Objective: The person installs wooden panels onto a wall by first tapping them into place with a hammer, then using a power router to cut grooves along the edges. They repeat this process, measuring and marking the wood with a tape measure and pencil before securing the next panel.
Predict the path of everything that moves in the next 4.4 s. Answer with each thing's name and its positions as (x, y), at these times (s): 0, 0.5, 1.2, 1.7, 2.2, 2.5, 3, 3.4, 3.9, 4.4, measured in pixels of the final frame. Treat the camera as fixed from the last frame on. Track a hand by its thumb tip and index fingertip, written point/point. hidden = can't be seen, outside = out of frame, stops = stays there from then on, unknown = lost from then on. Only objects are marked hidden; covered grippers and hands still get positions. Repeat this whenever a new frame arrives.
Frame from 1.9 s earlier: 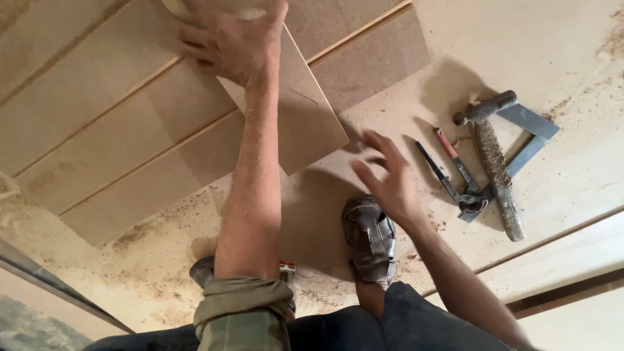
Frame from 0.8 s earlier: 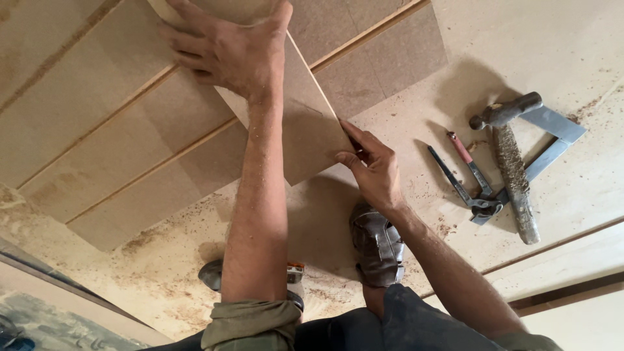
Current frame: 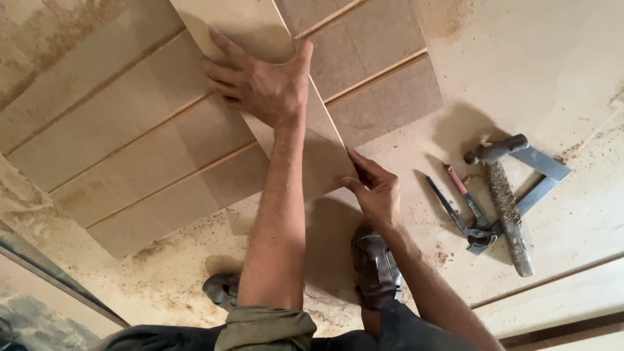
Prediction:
ball-peen hammer: (503, 200) (503, 200) (454, 78) (320, 16) (373, 16) outside (335, 44) (424, 127) (435, 219) (450, 219)
light wooden guide board: (265, 78) (260, 66) (260, 62) (259, 51) (261, 48) (261, 47) (256, 40) (277, 63) (274, 90) (282, 97)
left hand: (303, 43)/(206, 30) (298, 42)/(205, 35) (297, 31)/(202, 27) (297, 25)/(204, 23) (306, 25)/(205, 23) (301, 25)/(209, 23) (306, 17)/(205, 23) (304, 20)/(222, 27) (357, 151)/(281, 148) (357, 147)/(279, 147)
right hand: (344, 181)/(350, 150) (411, 188)/(438, 174) (431, 138)/(440, 127) (333, 55)/(351, 37) (347, 85)/(361, 59) (349, 54)/(369, 31) (329, 77)/(353, 42) (415, 155)/(428, 150) (424, 241)/(433, 237) (441, 256)/(455, 236)

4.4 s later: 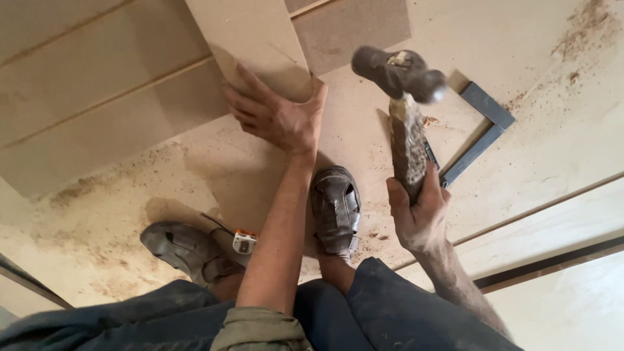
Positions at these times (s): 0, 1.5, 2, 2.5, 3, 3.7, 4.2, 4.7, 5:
ball-peen hammer: (408, 144) (354, 85) (365, 110) (420, 147) (429, 153) (545, 169) (555, 163) stops
pincers with red and black handles: (431, 158) (431, 158) (431, 158) (431, 158) (431, 158) (550, 138) (554, 133) stops
metal try square: (487, 138) (487, 138) (487, 138) (487, 138) (487, 138) (576, 175) stops
light wooden guide board: (242, 15) (253, 5) (259, 13) outside outside stops
black power cord: outside outside outside outside outside outside outside (256, 138) (277, 202)
left hand: (320, 83)/(236, 65) (321, 67)/(239, 56) (331, 68)/(241, 52) (332, 76)/(248, 55) outside outside outside (168, 214)/(166, 197) (268, 215)/(253, 210)
right hand: (397, 182)/(411, 164) (357, 125)/(374, 121) (361, 141)/(393, 110) (403, 173)/(421, 169) (406, 162)/(466, 166) (562, 121)/outside outside outside outside

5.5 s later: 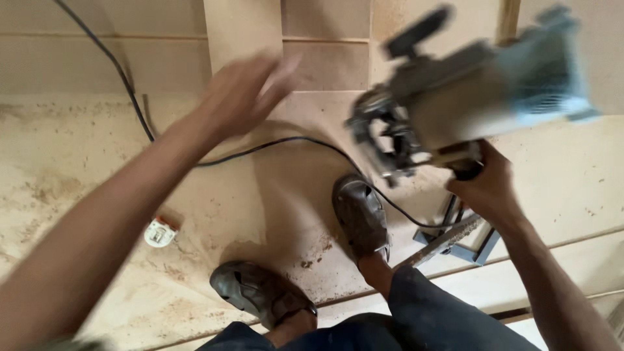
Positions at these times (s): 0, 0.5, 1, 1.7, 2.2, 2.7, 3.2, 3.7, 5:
blue power router: (468, 98) (369, 91) (366, 102) (362, 99) (361, 87) (357, 80) (344, 84) (350, 90) (347, 23)
left hand: (286, 86)/(287, 65) (304, 28)/(292, 57) (289, 58)/(279, 81) (287, 50)/(280, 84) (285, 31)/(280, 63) (282, 23)/(278, 56) (281, 34)/(276, 68) (280, 31)/(278, 61) outside
right hand: (452, 182)/(458, 148) (406, 121)/(402, 110) (382, 111)/(395, 102) (391, 92)/(397, 90) (401, 78)/(399, 81) (386, 78)/(395, 81) (371, 80)/(377, 49) (380, 76)/(385, 59) (382, 19)/(389, 5)

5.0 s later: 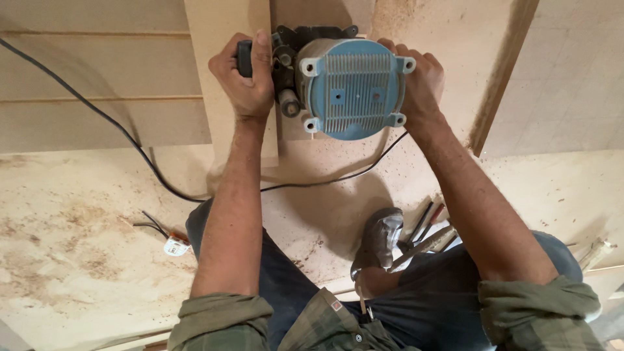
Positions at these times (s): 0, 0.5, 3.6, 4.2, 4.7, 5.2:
blue power router: (336, 83) (343, 32) hidden outside outside outside
left hand: (262, 32)/(261, 61) outside/(255, 3) unknown
right hand: (375, 63)/(383, 52) (389, 36)/(398, 45) unknown

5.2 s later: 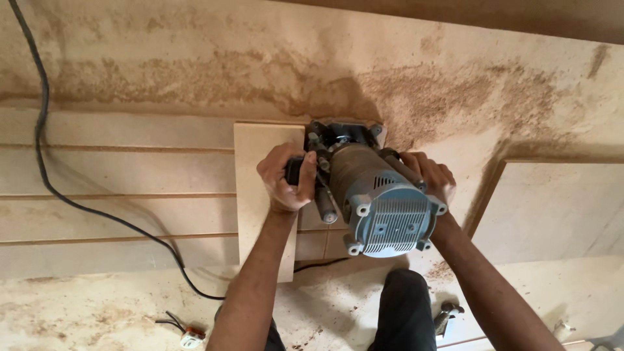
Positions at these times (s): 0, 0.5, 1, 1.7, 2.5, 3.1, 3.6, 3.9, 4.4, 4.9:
blue power router: (369, 187) (361, 161) (352, 293) (376, 258) (337, 270) (340, 277) (343, 275) (343, 273) (343, 265) (348, 238)
black power cord: (185, 273) (185, 273) (185, 273) (200, 253) (217, 257) stops
left hand: (310, 152)/(303, 157) (310, 127)/(301, 144) (310, 270)/(304, 281) (299, 267)/(303, 252) (269, 283)/(272, 274) (293, 262)/(290, 268) (293, 252)/(289, 261) (294, 251)/(291, 260) (293, 242)/(290, 251) (294, 210)/(292, 221)
right hand: (387, 174)/(391, 155) (396, 155)/(402, 150) (382, 280)/(387, 265) (392, 278)/(406, 267) (368, 273)/(370, 266) (362, 255)/(369, 241) (365, 251)/(374, 241) (366, 249)/(370, 240) (370, 239)/(376, 227) (375, 215)/(383, 202)

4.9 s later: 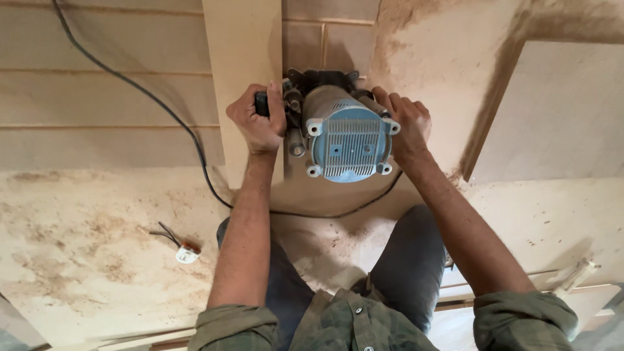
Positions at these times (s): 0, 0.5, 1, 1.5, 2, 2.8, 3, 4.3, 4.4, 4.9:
blue power router: (338, 129) (340, 98) (344, 81) (347, 64) (344, 59) (347, 35) (343, 22) (332, 186) (332, 184) (335, 157)
left hand: (272, 81)/(273, 98) (272, 42)/(272, 64) (271, 20)/(271, 42) outside/(271, 21) outside/(271, 18) outside outside (281, 153)/(278, 167) (282, 149)/(280, 164) (279, 115)/(275, 133)
right hand: (371, 112)/(378, 93) (377, 82)/(381, 61) (386, 66)/(382, 43) (386, 49)/(387, 24) (388, 48)/(387, 19) (384, 26)/(388, 8) (391, 35)/(392, 20) (363, 176)/(367, 151) (363, 172)/(368, 150) (370, 144)/(373, 125)

